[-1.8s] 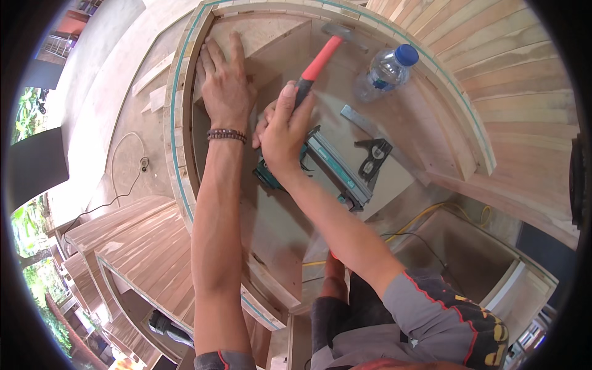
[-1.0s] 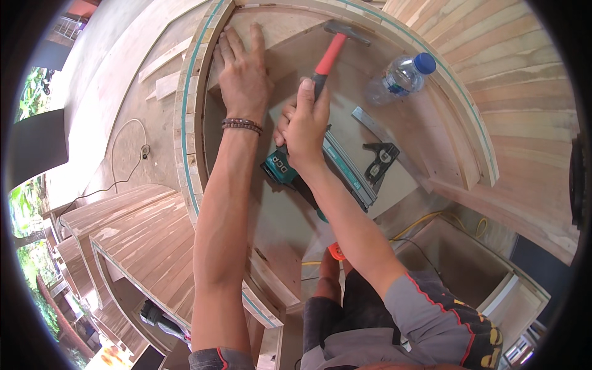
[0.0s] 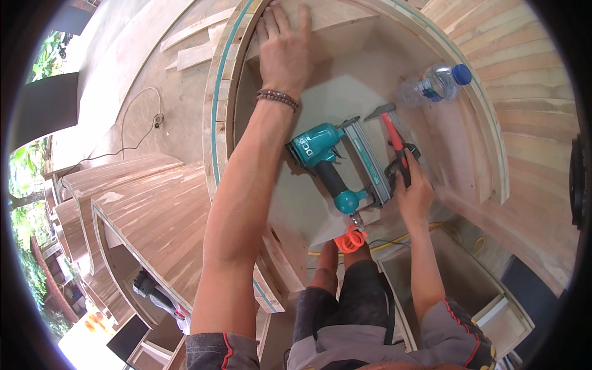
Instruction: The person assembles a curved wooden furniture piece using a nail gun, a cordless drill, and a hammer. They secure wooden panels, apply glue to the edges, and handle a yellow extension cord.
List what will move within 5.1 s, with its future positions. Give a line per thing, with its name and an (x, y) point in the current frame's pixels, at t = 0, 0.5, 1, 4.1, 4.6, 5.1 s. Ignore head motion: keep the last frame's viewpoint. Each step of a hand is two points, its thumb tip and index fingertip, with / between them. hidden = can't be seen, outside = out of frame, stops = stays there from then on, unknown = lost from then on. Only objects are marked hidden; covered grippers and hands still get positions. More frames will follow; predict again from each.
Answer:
teal pneumatic nail gun: (335, 163) (336, 158) (365, 140) (340, 87) (304, 145) (276, 131)
orange coiled air hose: (351, 240) (351, 240) (388, 264) (293, 210) (307, 279) (272, 273)
left hand: (307, 47)/(301, 4) (300, 51)/(319, 6) (303, 59)/(320, 8) unknown
right hand: (401, 175)/(409, 152) (323, 201)/(321, 161) (369, 187)/(392, 126) (351, 86)/(351, 83) (336, 132)/(319, 128) (308, 120)/(290, 113)

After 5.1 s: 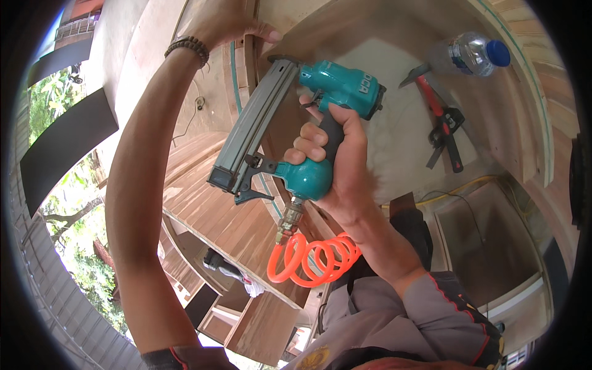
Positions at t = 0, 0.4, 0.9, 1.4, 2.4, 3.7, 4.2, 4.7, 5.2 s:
teal pneumatic nail gun: (303, 125) (293, 118) (296, 117) (299, 116) (323, 125) (353, 82) (369, 45) (365, 41) (366, 41)
orange coiled air hose: (313, 259) (294, 262) (295, 259) (296, 258) (333, 243) (322, 204) (310, 158) (300, 156) (299, 160)
left hand: (274, 39)/outside (268, 36)/outside (270, 38)/outside (263, 38)/outside (264, 36)/outside (267, 35)/outside (273, 15)/outside (250, 24)/outside (256, 20)/outside
right hand: (334, 107)/(314, 103) (323, 106)/(304, 100) (321, 105)/(302, 101) (321, 106)/(305, 102) (345, 107)/(332, 107) (376, 78)/(368, 77) (390, 49)/(383, 44) stops

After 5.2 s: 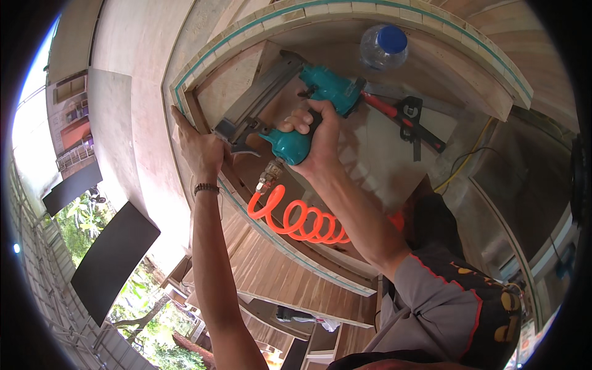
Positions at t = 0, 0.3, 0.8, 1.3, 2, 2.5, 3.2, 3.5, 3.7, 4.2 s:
red and black hammer: (400, 116) (400, 116) (400, 116) (400, 116) (400, 116) (395, 110) (309, 105) (388, 113) (383, 99) (380, 88)
teal pneumatic nail gun: (294, 106) (296, 106) (330, 154) (352, 168) (347, 160) (345, 166) stops
orange coiled air hose: (300, 219) (303, 216) (366, 251) (423, 239) (404, 217) (405, 206) stops
left hand: (217, 130)/(170, 108) (215, 123)/(172, 107) (238, 112)/(172, 108) (224, 103)/(177, 105) (217, 107)/(200, 97) (217, 105)/(206, 101) (221, 103)/(204, 99) (208, 107)/(209, 106) (211, 135)/(206, 129) (341, 329)/(338, 325)
right hand: (312, 101)/(305, 96) (311, 99)/(305, 95) (344, 143)/(341, 146) (362, 197)/(354, 151) (354, 185)/(328, 165) (416, 137)/(417, 110) (348, 141)/(348, 123) (412, 139)/(417, 121) (414, 121)/(416, 103) (408, 104)/(399, 78)

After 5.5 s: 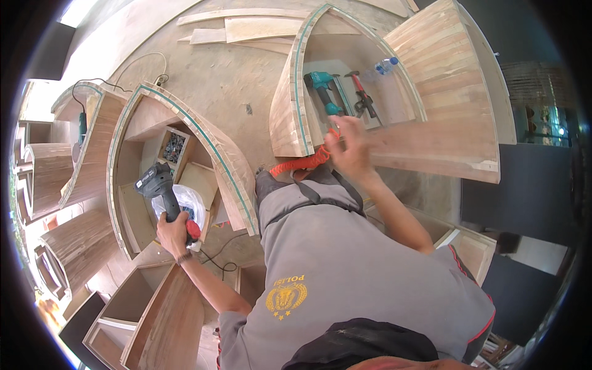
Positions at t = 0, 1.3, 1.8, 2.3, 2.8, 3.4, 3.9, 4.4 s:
black and red cordless drill: (168, 199) (404, 177) (403, 180) (400, 179) (400, 178) (399, 182) (405, 176) (392, 119)
left hand: (185, 213)/(166, 211) (168, 144)/(168, 142) (179, 144)/(178, 143) (179, 142)/(176, 146) (175, 140)/(174, 139) (171, 140)/(168, 138) (165, 109)/(164, 104) (334, 47)/(331, 49)
right hand: (330, 138)/(333, 120) (406, 166)/(406, 163) (410, 167)/(409, 173) (404, 167)/(405, 173) (400, 167)/(401, 171) (401, 168)/(400, 174) (407, 164)/(408, 164) (397, 109)/(391, 105)

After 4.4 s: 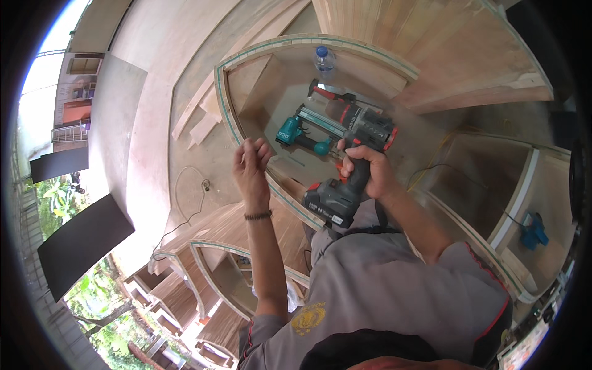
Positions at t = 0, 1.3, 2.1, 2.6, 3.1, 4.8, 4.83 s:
black and red cordless drill: (354, 166) (300, 111) (293, 110) (292, 109) (291, 107) (288, 101) (288, 101)
small dark screw: hidden (291, 75) (286, 76) (287, 77) (285, 76) (282, 65) (282, 65)
left hand: (247, 145)/(250, 138) (284, 70)/(290, 73) (282, 72)/(286, 72) (282, 72)/(286, 72) (281, 70)/(288, 71) (267, 69)/(253, 43) (267, 69)/(253, 43)
right hand: (352, 148)/(345, 142) (305, 97)/(304, 97) (296, 100)/(295, 100) (295, 100)/(294, 100) (293, 97)/(292, 96) stops

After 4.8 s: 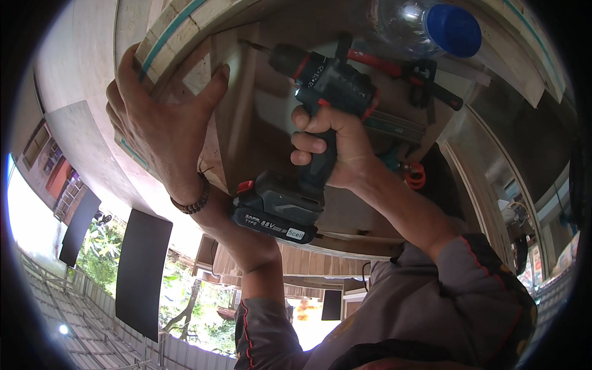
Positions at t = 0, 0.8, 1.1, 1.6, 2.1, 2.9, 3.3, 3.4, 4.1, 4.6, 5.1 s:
black and red cordless drill: (313, 143) (312, 137) (315, 140) (435, 228) (462, 201) (457, 245) (466, 246) (470, 241) (450, 230) (446, 244) (440, 280)
small dark screw: hidden hidden hidden hidden hidden hidden hidden hidden hidden (300, 300) (298, 252)
left hand: (215, 75)/(139, 47) (212, 67)/(136, 45) (216, 64)/(145, 39) (253, 211)/(193, 225) (337, 280)/(333, 280) (303, 254)/(301, 251) (299, 234)/(300, 232) (300, 235)/(301, 233) (298, 279)/(299, 276) (299, 307)/(294, 295) (305, 255)/(308, 236)
right hand: (311, 125)/(308, 114) (301, 112)/(293, 96) (310, 110)/(300, 99) (436, 212)/(420, 202) (460, 203)/(439, 182) (451, 257)/(441, 237) (466, 258)/(462, 237) (471, 253)/(469, 231) (442, 240)/(434, 216) (440, 252)/(425, 229) (435, 273)/(423, 272)

